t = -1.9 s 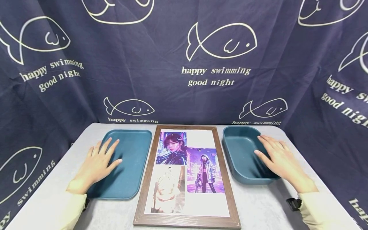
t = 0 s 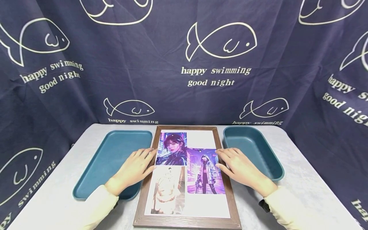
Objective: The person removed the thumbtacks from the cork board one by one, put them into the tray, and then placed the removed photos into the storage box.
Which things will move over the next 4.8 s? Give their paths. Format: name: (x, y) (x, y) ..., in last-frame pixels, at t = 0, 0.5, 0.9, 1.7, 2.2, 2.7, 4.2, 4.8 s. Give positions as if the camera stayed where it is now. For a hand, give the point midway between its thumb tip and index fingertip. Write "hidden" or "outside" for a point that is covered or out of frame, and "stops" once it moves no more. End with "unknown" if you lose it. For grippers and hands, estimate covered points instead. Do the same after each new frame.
left hand: (159, 159) (166, 161) (173, 157) (186, 155) (193, 153) (200, 150) (204, 152) (205, 150)
right hand: (220, 159) (214, 164) (209, 167) (206, 174) (208, 174) stops

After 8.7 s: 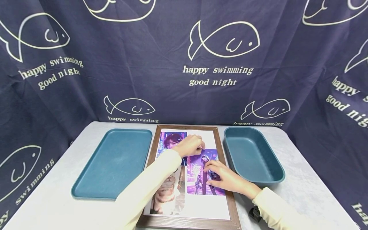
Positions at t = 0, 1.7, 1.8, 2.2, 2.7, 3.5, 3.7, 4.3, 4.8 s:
small dark thumbtack: (202, 149) (179, 147) (176, 147) (165, 144) (150, 143) (142, 146) (142, 146) (141, 147) hidden
left hand: (206, 150) (181, 147) (178, 146) (168, 144) (152, 142) (144, 146) (144, 147) (144, 147) (148, 144)

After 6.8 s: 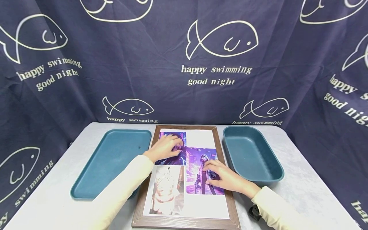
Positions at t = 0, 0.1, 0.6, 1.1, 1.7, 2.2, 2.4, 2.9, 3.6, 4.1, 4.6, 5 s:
left hand: (184, 150) (186, 150) (193, 150) (195, 151) stops

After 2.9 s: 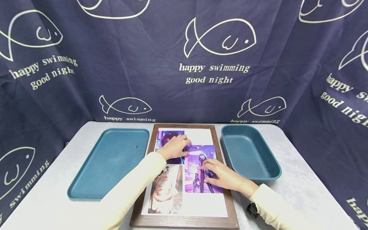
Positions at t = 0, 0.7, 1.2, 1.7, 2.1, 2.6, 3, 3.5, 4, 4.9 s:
left hand: (194, 151) (194, 150) (194, 149) (194, 149) (195, 149) (195, 148) (195, 149) (195, 147) (196, 145) (198, 140)
right hand: (206, 176) (213, 164) (224, 156) (243, 152) (255, 149) (268, 147) (275, 149) (274, 151) stops

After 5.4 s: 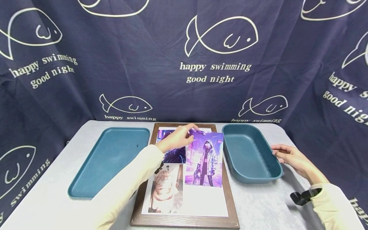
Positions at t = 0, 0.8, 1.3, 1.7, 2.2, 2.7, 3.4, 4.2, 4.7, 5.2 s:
purple photo of a hooded figure: (205, 159) (212, 144) (221, 138) (230, 134) (240, 136) (242, 142) (242, 150) (246, 158) stops
left hand: (200, 134) (204, 120) (210, 115) (217, 112) (225, 116) (226, 122) (230, 129) (233, 133) (230, 133) (221, 134)

